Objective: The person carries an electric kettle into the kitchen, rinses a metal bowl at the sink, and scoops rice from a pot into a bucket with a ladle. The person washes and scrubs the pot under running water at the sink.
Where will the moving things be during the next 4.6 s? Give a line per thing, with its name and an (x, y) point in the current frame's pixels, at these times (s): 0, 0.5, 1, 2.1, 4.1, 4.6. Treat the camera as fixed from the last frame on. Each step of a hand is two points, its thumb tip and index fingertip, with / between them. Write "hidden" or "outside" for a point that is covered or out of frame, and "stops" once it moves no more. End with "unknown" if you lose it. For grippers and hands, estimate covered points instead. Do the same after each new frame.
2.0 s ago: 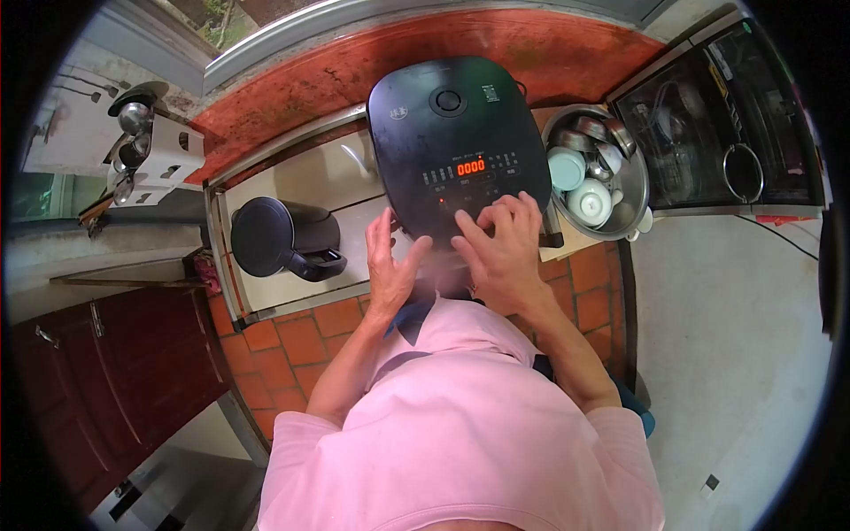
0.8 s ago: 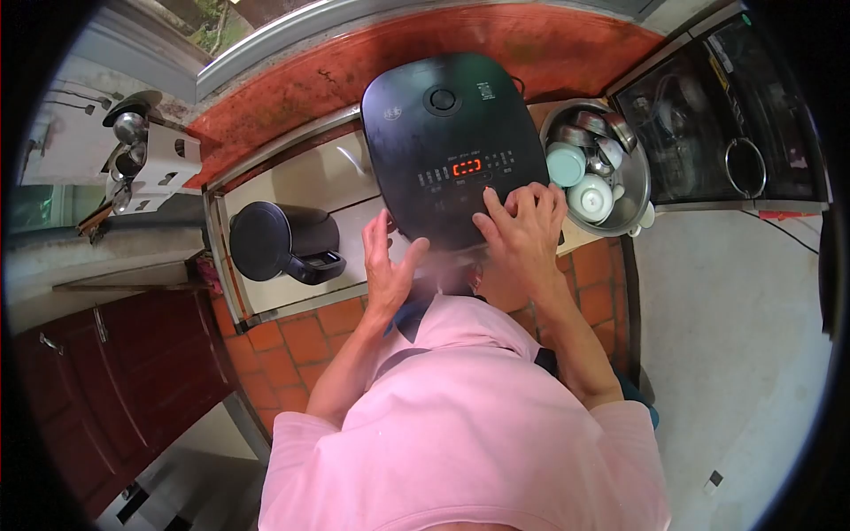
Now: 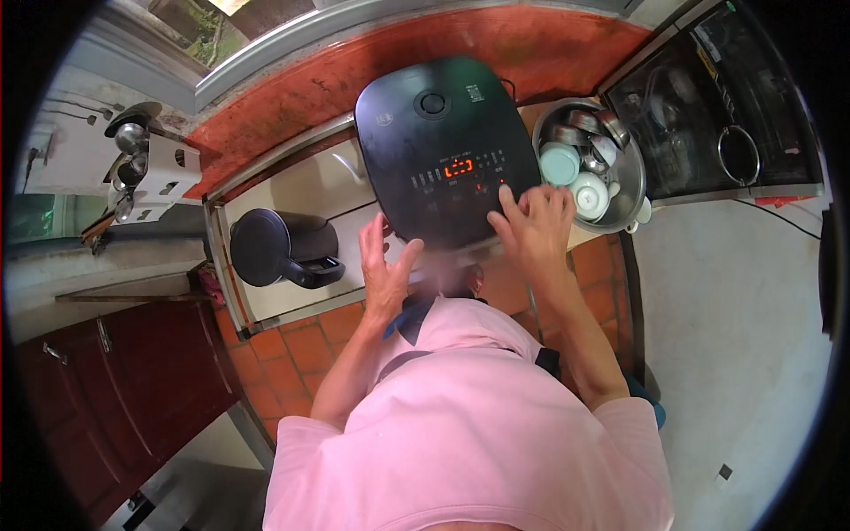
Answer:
black electric kettle: (280, 247) (280, 247) (270, 247) (317, 481) outside outside
left hand: (419, 245)/(386, 212) (365, 294)/(345, 283) (321, 267)/(318, 267) (352, 491)/(357, 489) outside outside
right hand: (497, 218)/(507, 192) (511, 299)/(513, 291) (473, 305)/(475, 298) (406, 341)/(403, 337) outside outside

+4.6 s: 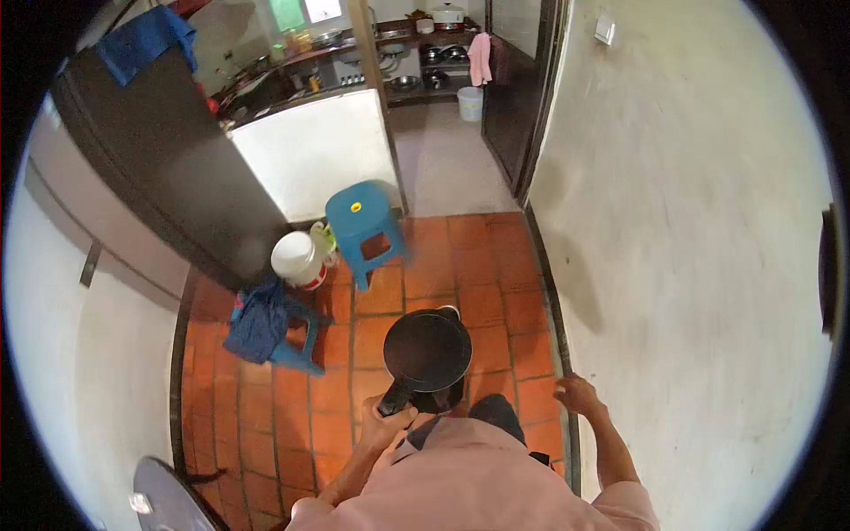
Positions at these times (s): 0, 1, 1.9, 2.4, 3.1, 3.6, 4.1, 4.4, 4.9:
black electric kettle: (428, 354) (444, 82) (395, 49) (362, 41) (317, 38) (307, 36) (302, 40) stops
left hand: (413, 409)/(407, 413) (438, 76)/(436, 78) (398, 43)/(397, 45) (361, 36)/(361, 37) (318, 33)/(318, 35) (306, 31)/(305, 33) (301, 35)/(300, 36) (297, 39)/(297, 40) (289, 34)/(288, 35)
right hand: (556, 393)/(558, 385) (579, 47)/(586, 35) (430, 61)/(429, 62) (423, 68)/(426, 70) (347, 47)/(347, 48) (340, 46)/(341, 48) (331, 41)/(331, 42) (327, 36)/(329, 38) (323, 35)/(326, 36)

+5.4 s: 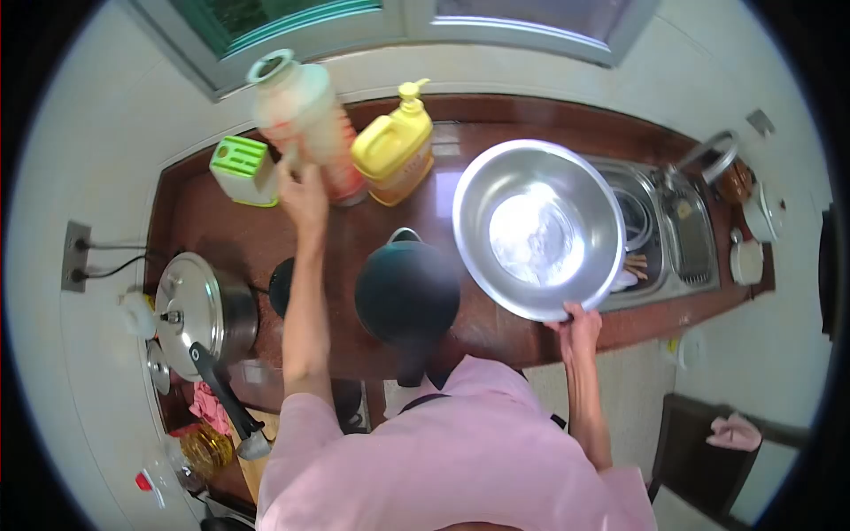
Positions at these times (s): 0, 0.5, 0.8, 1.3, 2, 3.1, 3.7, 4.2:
large stainless steel bowl: (539, 230) (546, 223) (554, 225) (562, 223) (581, 243) (593, 179) (612, 189) (629, 224)
red and white thermos flask: (308, 127) (279, 147) (256, 152) (249, 159) stops
yellow dish soap jug: (394, 153) (394, 153) (394, 153) (395, 153) (358, 116) (341, 116) stops
left hand: (311, 156)/(298, 154) (246, 161)/(243, 161) (230, 166)/(228, 167) (384, 145)/(365, 120) (343, 87)/(343, 66) (598, 201)/(584, 184) (611, 234)/(598, 217) (618, 257)/(608, 244)
right hand: (567, 301)/(567, 292) (575, 291)/(574, 283) (580, 292)/(578, 285) (585, 293)/(586, 285) (600, 317)/(599, 308) (683, 212)/(682, 207) (687, 204)/(684, 199) (687, 203)/(684, 199)

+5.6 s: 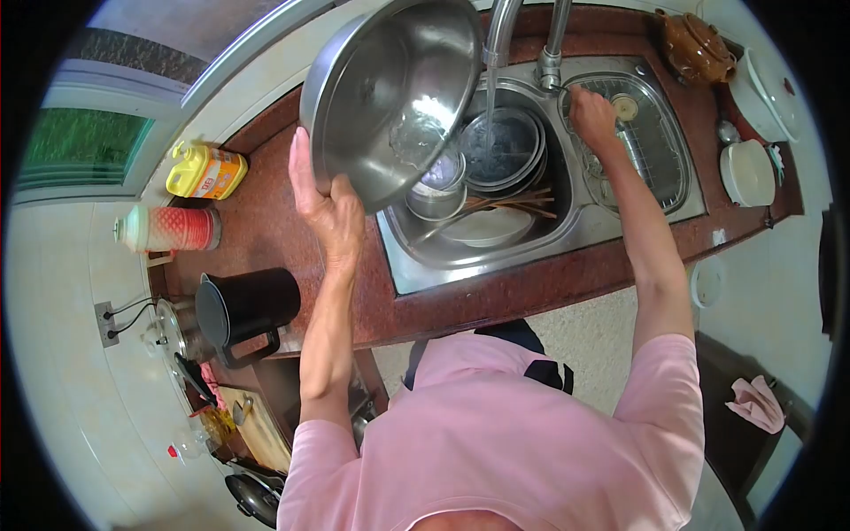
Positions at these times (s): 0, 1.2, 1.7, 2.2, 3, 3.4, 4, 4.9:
black electric kettle: (246, 308) (246, 308) (246, 308) (228, 334) (270, 389) (270, 389) hidden hidden
large stainless steel bowl: (392, 101) (289, 172) (288, 172) (288, 172) (288, 172) (288, 172) (288, 172) hidden
left hand: (336, 167)/(306, 129) (271, 225)/(275, 220) (297, 348)/(291, 346) (234, 362)/(228, 361) (391, 391)/(390, 387) (550, 417)/(540, 410) (664, 346)/(653, 336) (639, 240)/(636, 242)
right hand: (578, 96)/(576, 97) (596, 171)/(597, 156) (522, 391)/(520, 394) (507, 401)/(511, 403) (554, 440)/(546, 440) (590, 429)/(585, 426) (664, 411)/(663, 406) (704, 301)/(700, 301)

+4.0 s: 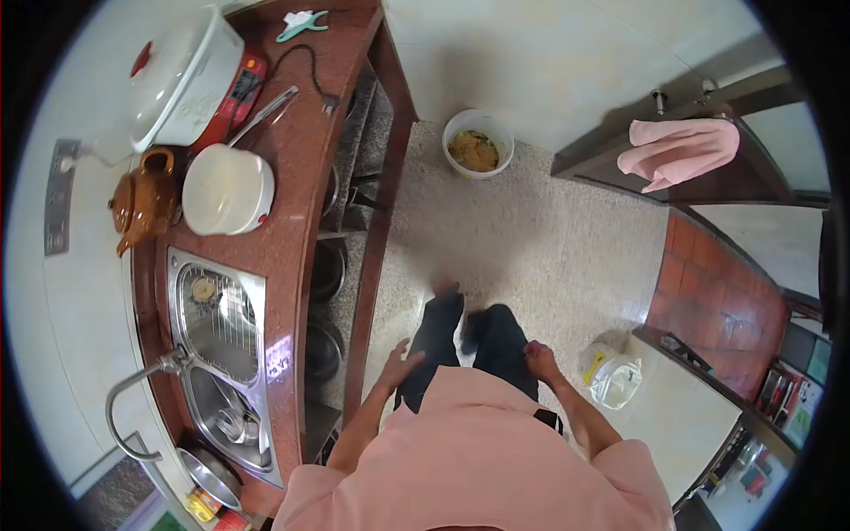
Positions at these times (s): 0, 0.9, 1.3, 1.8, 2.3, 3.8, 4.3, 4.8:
white plastic bucket of food scraps: (477, 145) (478, 146) (493, 158) stops
steel pressure cooker pot with black handle: hidden (342, 196) (340, 193) (371, 195) (375, 197) (368, 191) (410, 175) (450, 150)
pressure cooker lid with black handle: hidden (348, 179) (348, 179) (360, 187) (362, 189) (396, 147) (407, 137) hidden
metal ladle with black handle: hidden hidden hidden (390, 181) (390, 181) (390, 181) (390, 181) (453, 147)
left hand: (417, 352)/(410, 346) (384, 228)/(388, 229) (368, 186)/(372, 189) (406, 214)/(405, 217) (411, 214)/(411, 217) (394, 206)/(401, 200) (431, 215)/(428, 209) (461, 200)/(458, 194)
right hand: (527, 355)/(524, 350) (496, 160)/(498, 162) (517, 161)/(524, 162) (402, 191)/(404, 187) (399, 179)/(397, 191) (403, 174)/(401, 170) (441, 182)/(438, 177) (482, 161)/(482, 155)

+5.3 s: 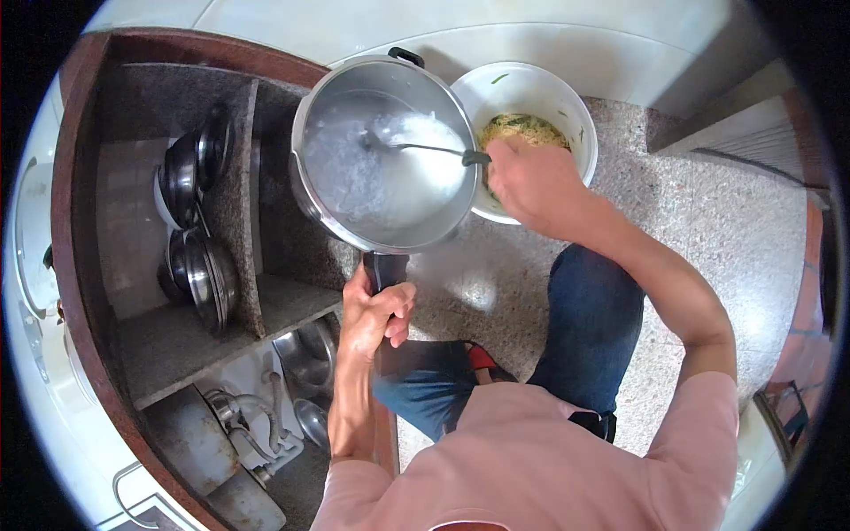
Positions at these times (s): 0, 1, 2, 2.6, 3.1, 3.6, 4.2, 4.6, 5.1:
metal ladle with black handle: (422, 147) (408, 127) (368, 157) (411, 150) (362, 167) (346, 166) (396, 123) (413, 138) (431, 146)
left hand: (406, 297)/(401, 259) (432, 280)/(420, 257) (432, 278)/(419, 257) (427, 282)/(414, 257) (430, 283)/(417, 259) (424, 280)/(412, 260) stops
right hand: (494, 177)/(504, 163) (476, 142)/(491, 163) (456, 148)/(465, 168) (480, 150)/(492, 165) (450, 150)/(460, 161) (433, 126)/(451, 129) (463, 103)/(477, 111) (479, 130)/(490, 141) (497, 148)/(505, 155)

